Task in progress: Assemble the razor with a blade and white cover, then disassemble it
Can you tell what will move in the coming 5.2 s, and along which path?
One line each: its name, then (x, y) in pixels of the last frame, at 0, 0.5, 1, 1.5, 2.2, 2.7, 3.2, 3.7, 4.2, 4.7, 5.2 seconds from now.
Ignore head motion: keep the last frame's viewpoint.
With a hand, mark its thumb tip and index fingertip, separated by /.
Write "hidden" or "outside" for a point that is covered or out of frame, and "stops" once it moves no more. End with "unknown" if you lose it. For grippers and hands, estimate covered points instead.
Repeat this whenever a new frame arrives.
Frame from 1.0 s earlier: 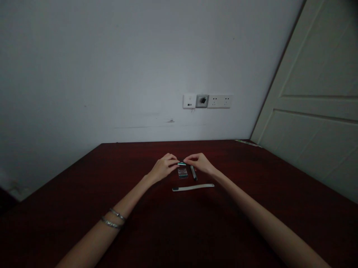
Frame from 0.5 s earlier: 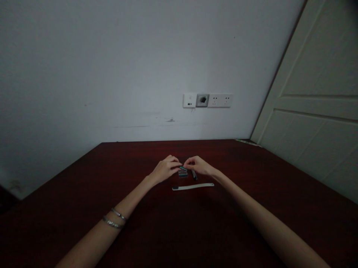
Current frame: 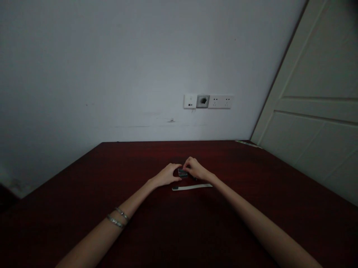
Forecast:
grey and black razor handle: (194, 175) (194, 175) (194, 175) (194, 175) (192, 168) (192, 168) (217, 163) (237, 167) (238, 169) stops
clear plastic blade case: (183, 174) (183, 174) (183, 174) (183, 173) (182, 173) (182, 173) (186, 170) (218, 167) (229, 166) stops
green and black razor cartridge: hidden hidden hidden hidden (188, 160) (188, 159) (211, 153) (229, 158) stops
left hand: (181, 180)/(183, 167) (180, 179)/(182, 166) (181, 179)/(181, 167) (180, 179)/(183, 166) (180, 178)/(182, 166) (180, 179)/(182, 165) (183, 176)/(184, 159) (216, 170)/(213, 156) (228, 170)/(223, 157) (229, 174)/(226, 161) (205, 160)/(203, 150)
right hand: (184, 169)/(184, 170) (183, 170)/(183, 172) (184, 172)/(183, 174) (188, 166)/(184, 166) (193, 173)/(193, 170) (194, 173)/(194, 170) (217, 166)/(217, 165) (238, 172)/(237, 171) (239, 171)/(238, 171) (242, 168)/(240, 166) (219, 176)/(214, 175)

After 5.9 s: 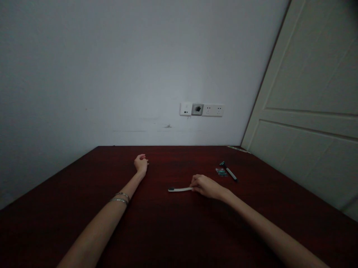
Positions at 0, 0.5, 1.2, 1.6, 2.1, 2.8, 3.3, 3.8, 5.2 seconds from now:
white toothbrush: (189, 189) (227, 168) (240, 174) stops
left hand: (145, 160)/(145, 155) (144, 161)/(145, 155) (144, 161)/(146, 155) (144, 161)/(146, 155) (144, 161)/(146, 156) (152, 160)/(152, 157) (157, 164)/(158, 160) stops
right hand: (193, 190)/(190, 191) (226, 169)/(226, 170) (239, 175)/(240, 176) (239, 175)/(240, 174) (232, 162)/(236, 166) (193, 166)/(194, 165) (196, 166)/(194, 164) (196, 167)/(194, 164) (240, 175)/(240, 176)

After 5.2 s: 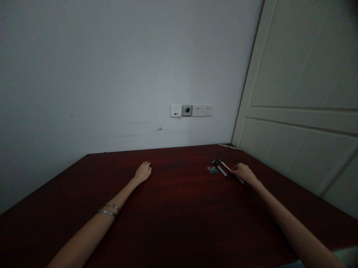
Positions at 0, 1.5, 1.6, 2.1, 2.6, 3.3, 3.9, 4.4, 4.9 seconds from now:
grey and black razor handle: (221, 170) (221, 170) (221, 170) (221, 170) (221, 170) (221, 170) (221, 170) (210, 161) (181, 161)
white toothbrush: (231, 170) (178, 160) (177, 164) (170, 182) (172, 184) stops
green and black razor cartridge: (213, 162) (213, 162) (213, 162) (213, 162) (213, 162) (213, 161) (213, 161) (206, 151) (178, 148)
left hand: (150, 167)/(150, 163) (178, 150)/(178, 156) (177, 152)/(177, 159) (172, 168)/(166, 177) (163, 169)/(163, 175) (169, 164)/(170, 171) (169, 162)/(171, 167) (177, 162)/(178, 165) (182, 157)/(182, 162)
right hand: (231, 172)/(231, 173) (178, 165)/(178, 165) (177, 167)/(177, 169) (170, 183)/(171, 185) (170, 185)/(170, 184) (195, 163)/(199, 165) (221, 170)/(223, 172) (210, 161)/(212, 166) (181, 160)/(182, 164)

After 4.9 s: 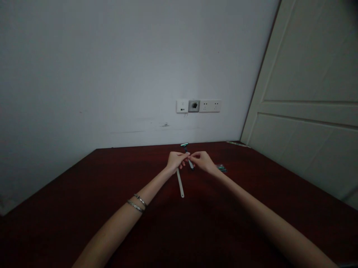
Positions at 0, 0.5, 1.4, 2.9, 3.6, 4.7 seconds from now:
grey and black razor handle: (189, 157) (169, 172) (168, 180) stops
clear plastic blade case: (221, 168) (221, 168) hidden (192, 173) (189, 175) (189, 175)
green and black razor cartridge: (185, 144) (168, 158) (168, 167) stops
left hand: (190, 153)/(189, 158) (172, 167)/(169, 172) (173, 176)/(165, 179) (157, 161)/(151, 167) (148, 161)/(146, 162) (138, 164)/(137, 160)
right hand: (189, 156)/(189, 161) (188, 161)/(187, 164) (211, 166)/(209, 164) (194, 178)/(190, 164) (195, 171)/(193, 155) (209, 163)/(210, 154)

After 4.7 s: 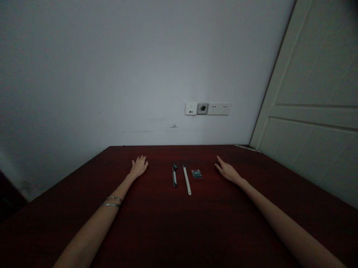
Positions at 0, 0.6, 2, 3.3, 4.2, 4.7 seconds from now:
grey and black razor handle: (175, 177) (175, 177) (175, 177) (186, 169) (188, 173) (189, 178)
green and black razor cartridge: (175, 165) (175, 165) (175, 166) (186, 153) (188, 157) (182, 162)
left hand: (147, 162)/(146, 158) (147, 162)/(146, 160) (176, 176)/(172, 178) (186, 167)/(184, 172) (178, 150)/(185, 154) (179, 154)/(190, 159)
right hand: (216, 165)/(218, 156) (216, 165)/(216, 161) (216, 167)/(216, 163) (187, 163)/(182, 163) (185, 165)/(187, 168) (184, 168)/(187, 174)

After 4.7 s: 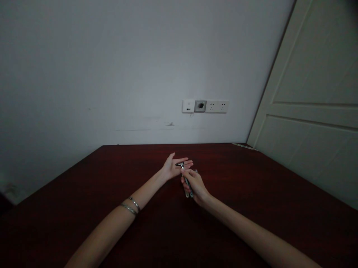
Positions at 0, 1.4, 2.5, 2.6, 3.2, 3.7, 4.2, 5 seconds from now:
grey and black razor handle: (187, 180) (189, 179) (189, 176) (189, 171) (187, 157) (184, 159) (175, 152) (175, 153)
white toothbrush: (187, 193) (187, 193) (187, 193) (187, 193) (187, 193) (187, 193) (184, 182) (190, 161)
green and black razor cartridge: (180, 164) (167, 167) (166, 172) stops
left hand: (176, 154)/(188, 159) (164, 154)/(175, 159) (165, 153)/(171, 159) (165, 152)/(170, 157) (181, 161)/(182, 156) (189, 164)/(188, 163) (179, 155)/(179, 156) (180, 157)/(180, 157)
right hand: (181, 170)/(184, 176) (185, 167)/(182, 175) (185, 165)/(181, 171) (186, 161)/(181, 166) (183, 152)/(183, 151) (185, 152)/(185, 151) (183, 175)/(183, 172) (188, 161)/(188, 151)

